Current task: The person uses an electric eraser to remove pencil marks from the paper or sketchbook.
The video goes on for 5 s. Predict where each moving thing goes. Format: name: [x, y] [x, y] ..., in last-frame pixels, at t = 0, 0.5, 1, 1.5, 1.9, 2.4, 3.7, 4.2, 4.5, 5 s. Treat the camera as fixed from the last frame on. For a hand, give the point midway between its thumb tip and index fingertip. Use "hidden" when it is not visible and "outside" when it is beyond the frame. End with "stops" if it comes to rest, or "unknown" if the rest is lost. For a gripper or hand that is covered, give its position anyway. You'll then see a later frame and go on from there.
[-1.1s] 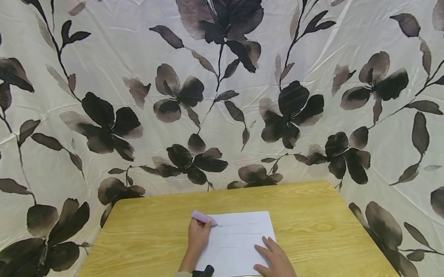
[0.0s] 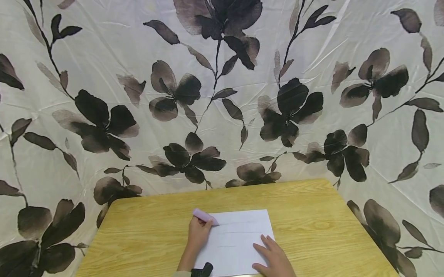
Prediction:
lilac electric eraser: [205, 217] [205, 217] [206, 217] [205, 217] [201, 223] [200, 225] [203, 227] [201, 227] [199, 227] [203, 227]
left hand: [202, 217] [202, 217] [203, 216] [203, 217] [198, 222] [198, 223] [201, 225] stops

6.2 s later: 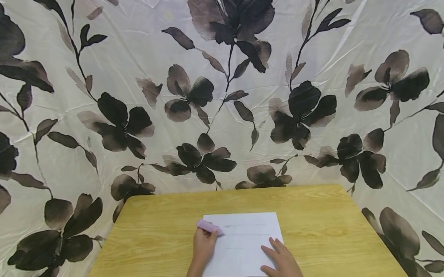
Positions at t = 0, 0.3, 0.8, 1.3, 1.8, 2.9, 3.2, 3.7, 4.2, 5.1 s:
lilac electric eraser: [210, 228] [210, 227] [210, 227] [213, 226] [215, 226] [215, 226] [215, 225] [191, 231] [191, 231] [168, 259]
left hand: [208, 226] [208, 226] [209, 225] [210, 226] [211, 225] [214, 225] [212, 223] [191, 228] [186, 226] [166, 250]

